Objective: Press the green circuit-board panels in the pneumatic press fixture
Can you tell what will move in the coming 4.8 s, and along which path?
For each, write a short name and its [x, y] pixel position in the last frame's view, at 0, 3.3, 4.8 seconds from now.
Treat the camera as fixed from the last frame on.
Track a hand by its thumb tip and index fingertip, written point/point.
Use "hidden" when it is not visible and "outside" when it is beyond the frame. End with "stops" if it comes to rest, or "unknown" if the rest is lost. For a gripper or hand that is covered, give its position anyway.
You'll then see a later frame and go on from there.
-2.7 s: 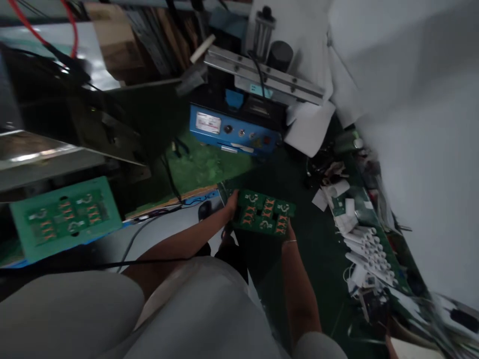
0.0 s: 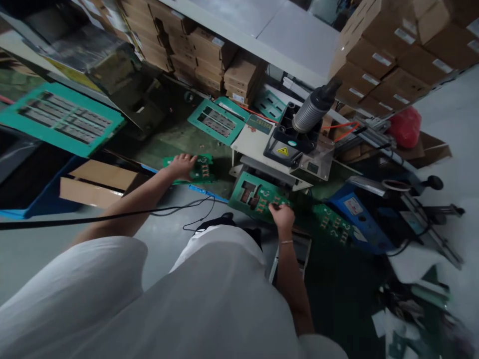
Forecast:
green circuit-board panel: [271, 202] hidden [262, 195]
green circuit-board panel: [334, 223] [339, 221] [306, 212]
right hand: [271, 205]/[277, 210] [334, 221]/[336, 227] [302, 212]/[303, 218]

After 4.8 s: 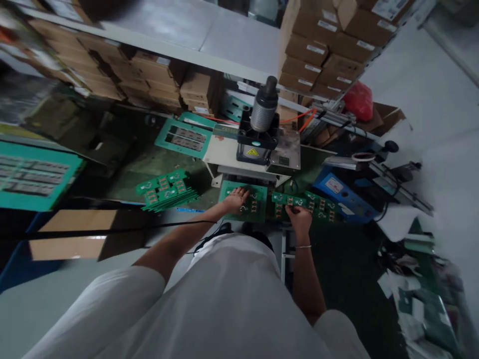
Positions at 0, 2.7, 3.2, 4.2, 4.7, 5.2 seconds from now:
green circuit-board panel: [244, 200] [162, 188] stops
green circuit-board panel: [290, 204] [245, 198] hidden hidden hidden [244, 201]
green circuit-board panel: [320, 207] [320, 207] [321, 204] [299, 203] [289, 204] [286, 207]
left hand: [239, 213]/[248, 191] [241, 202]/[242, 193] [238, 207]/[237, 204] [232, 193]/[232, 190] [234, 193]/[235, 188] [237, 213]/[245, 197]
right hand: [287, 205]/[291, 210] [276, 185]/[279, 181] [319, 205]/[324, 209] [298, 202]/[300, 206] [287, 205]/[290, 208] [284, 207]/[287, 210]

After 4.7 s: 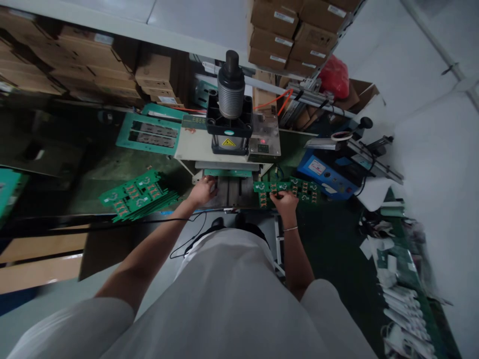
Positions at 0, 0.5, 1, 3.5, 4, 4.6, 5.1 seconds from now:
green circuit-board panel: hidden [228, 196] [227, 197] [143, 192] stops
green circuit-board panel: [273, 192] [270, 197] [264, 197] [227, 186] [227, 186] hidden hidden
left hand: [217, 189]/[218, 183] [223, 209]/[230, 191] [226, 209]/[232, 188] [205, 207]/[197, 190] unknown
right hand: [272, 193]/[276, 196] [269, 196]/[273, 199] [266, 196]/[269, 200] [253, 170]/[256, 170] [259, 175]/[258, 173] [304, 188]/[304, 189] [301, 187]/[303, 191]

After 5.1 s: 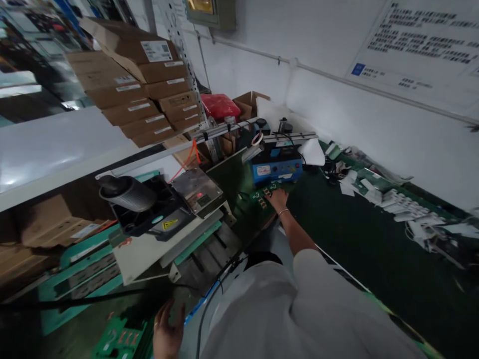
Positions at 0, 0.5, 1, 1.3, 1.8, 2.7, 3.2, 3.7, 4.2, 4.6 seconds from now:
green circuit-board panel: hidden hidden [213, 263] [216, 264] [213, 265] outside stops
green circuit-board panel: [268, 195] [263, 195] [253, 221] [251, 229] [245, 233] [212, 264] [214, 262] stops
left hand: [180, 307]/[175, 302] [182, 290]/[180, 285] [214, 271]/[205, 254] [224, 278]/[216, 250] [224, 277]/[214, 249] [174, 314]/[165, 295] [208, 289]/[198, 267] [206, 292]/[197, 271] [203, 287]/[191, 268] [213, 290]/[195, 271]
right hand: [266, 195]/[272, 196] [265, 196]/[270, 196] [254, 220]/[260, 219] [253, 228]/[258, 226] [246, 232]/[252, 230] [212, 266]/[221, 257] [232, 263]/[224, 242] unknown

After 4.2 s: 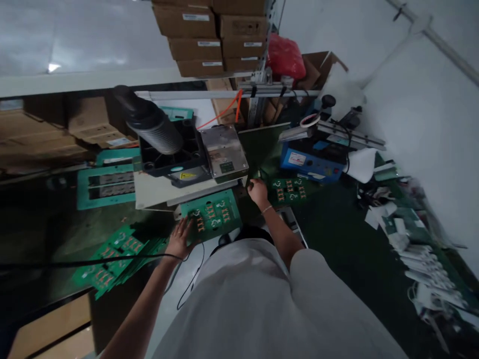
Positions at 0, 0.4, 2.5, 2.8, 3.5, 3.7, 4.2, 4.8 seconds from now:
green circuit-board panel: [210, 216] [210, 216] hidden [207, 218] [133, 245] [108, 261] stops
green circuit-board panel: [289, 189] [289, 188] [255, 204] [254, 208] [244, 213] [229, 220] [212, 222] [213, 223]
left hand: [197, 237]/[192, 216] [204, 244]/[194, 222] unknown
right hand: [251, 185]/[251, 181] [289, 189]/[292, 191] [256, 203]/[258, 205] [255, 205]/[257, 207] [242, 214]/[249, 214] [228, 221]/[236, 218] [211, 223]/[221, 219] [228, 227]/[227, 207]

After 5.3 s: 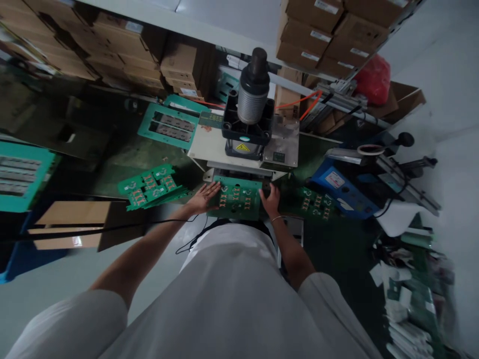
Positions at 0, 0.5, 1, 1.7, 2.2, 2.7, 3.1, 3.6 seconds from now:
green circuit-board panel: [236, 197] [236, 197] [236, 197] hidden hidden hidden [236, 199] [192, 187]
green circuit-board panel: [317, 203] [317, 203] [316, 201] [318, 202] [300, 201] [285, 202] [281, 209] [271, 205]
left hand: [217, 206]/[220, 187] [214, 204]/[215, 185] [221, 210]/[219, 187] [217, 210]/[218, 189] [220, 207]/[223, 190] [227, 196]/[230, 184] [232, 208]/[240, 189] [194, 201]/[197, 175]

